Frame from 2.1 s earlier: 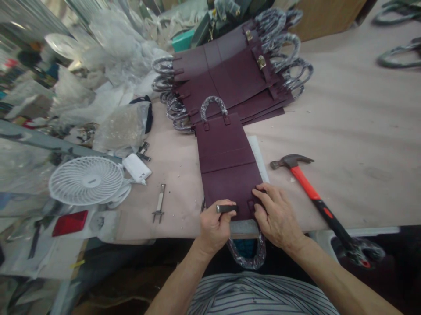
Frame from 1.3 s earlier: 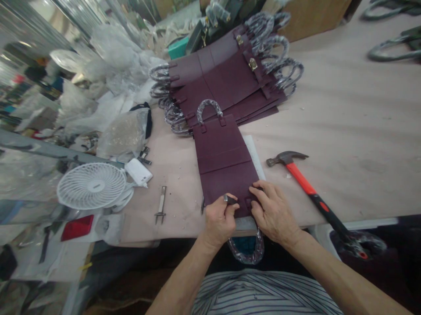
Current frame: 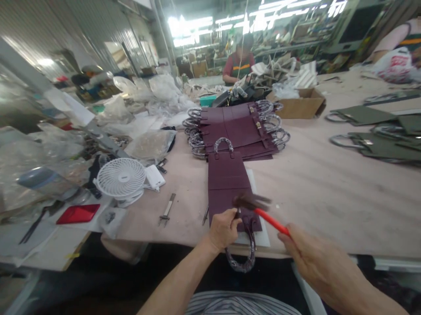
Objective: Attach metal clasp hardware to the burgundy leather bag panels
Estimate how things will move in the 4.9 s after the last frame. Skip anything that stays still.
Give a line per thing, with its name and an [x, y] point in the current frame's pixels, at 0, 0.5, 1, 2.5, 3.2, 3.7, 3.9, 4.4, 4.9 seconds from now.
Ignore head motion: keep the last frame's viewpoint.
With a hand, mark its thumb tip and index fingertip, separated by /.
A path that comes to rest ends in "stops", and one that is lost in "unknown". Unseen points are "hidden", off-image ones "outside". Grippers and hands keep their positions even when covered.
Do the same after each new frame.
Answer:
claw hammer with red and black handle: [273, 222] [299, 214] [287, 212] [287, 216] stops
flat dark steel punch: [237, 213] [239, 213] [238, 213] [191, 200] [190, 205] stops
thin round steel punch: [205, 214] [205, 214] [205, 214] [205, 214] [206, 205] [228, 208] [228, 208] [232, 211] [233, 214]
left hand: [236, 218]/[240, 218] [237, 218]/[240, 217] [239, 217]/[242, 212] [190, 205]/[189, 202] [205, 213]/[204, 212] [233, 209]/[233, 211] [229, 208]/[230, 210] [233, 214]/[236, 216] [234, 216]/[238, 217]
right hand: [288, 232]/[297, 243] [292, 234]/[300, 248] [289, 214]/[289, 226] [249, 219]/[245, 207] [248, 218]/[244, 206] [249, 219]/[245, 207] [249, 219]/[245, 207] [249, 218]/[245, 208] [287, 226]/[290, 225]

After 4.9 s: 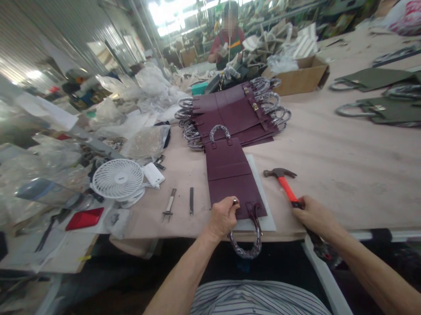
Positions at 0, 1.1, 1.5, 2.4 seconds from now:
thin round steel punch: [234, 203] [236, 202] [237, 204] [198, 192]
left hand: [236, 204]/[240, 205] [237, 205]/[241, 206] [237, 205]/[240, 205] [201, 188]/[201, 190]

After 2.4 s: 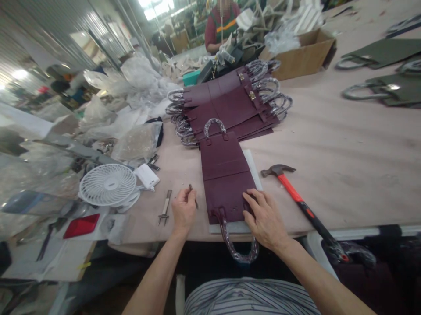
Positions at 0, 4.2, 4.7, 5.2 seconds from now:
burgundy leather bag panel with wrapped handles: hidden [218, 147] [279, 192] [214, 182]
left hand: [195, 190]/[196, 191] [188, 173]/[196, 170] unknown

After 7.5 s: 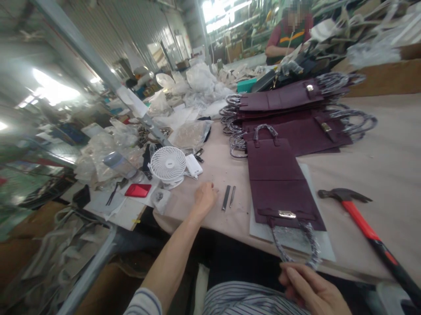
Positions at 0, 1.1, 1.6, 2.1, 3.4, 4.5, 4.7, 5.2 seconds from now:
claw hammer with red and black handle: [370, 234] [370, 234] [370, 234] [370, 234] [370, 234] [366, 232] [367, 231] [389, 209]
two-pronged steel punch: hidden [230, 206] [243, 205] [246, 207] [249, 209] [263, 205] [265, 203] [267, 202]
left hand: [219, 193]/[214, 190] [237, 211]/[235, 205] [253, 208]/[251, 205] [256, 209]/[253, 207] [257, 211]/[259, 207] [265, 210]/[269, 208] stops

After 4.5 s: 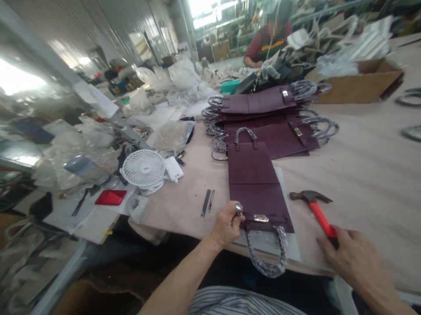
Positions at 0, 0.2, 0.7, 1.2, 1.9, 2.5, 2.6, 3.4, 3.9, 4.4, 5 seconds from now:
claw hammer with red and black handle: [327, 229] [327, 228] [338, 217] [291, 234] [321, 213] [331, 236] [331, 236] [331, 236] [331, 236] [333, 240] [336, 242]
two-pronged steel punch: [238, 210] [240, 208] [242, 207] [241, 213] [242, 211] [234, 206] [245, 205] [261, 207] [268, 209] [268, 209] [279, 215]
left hand: [240, 215]/[243, 213] [240, 215]/[243, 214] [240, 216]/[243, 216] [240, 216]/[243, 218] [241, 216]/[246, 213] [244, 211]/[244, 209] [254, 211]/[255, 208] [271, 216]/[270, 211] [274, 217]/[276, 214] [275, 217]/[278, 214] [279, 221]/[285, 217]
right hand: [318, 229]/[324, 227] [324, 236]/[331, 238] [313, 232]/[314, 235] [301, 245]/[311, 254] [290, 219]/[290, 209] [279, 222]/[284, 210] [284, 226]/[288, 214] [287, 230]/[291, 218] [287, 230]/[290, 218] [343, 253]/[343, 242] [334, 237]/[332, 243]

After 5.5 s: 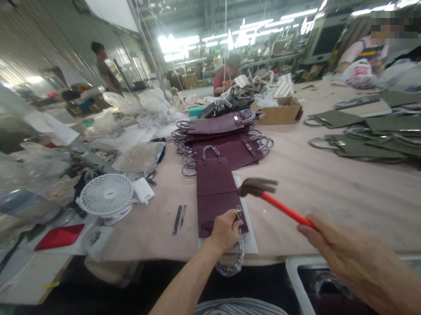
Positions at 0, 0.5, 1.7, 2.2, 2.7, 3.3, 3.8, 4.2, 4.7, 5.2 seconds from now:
claw hammer with red and black handle: [290, 218] [308, 207] [293, 222] [286, 220] [280, 218] stops
two-pronged steel punch: [239, 214] [238, 211] [239, 210] [200, 205] [166, 201] [160, 219] [160, 219] [160, 219] [160, 219] hidden

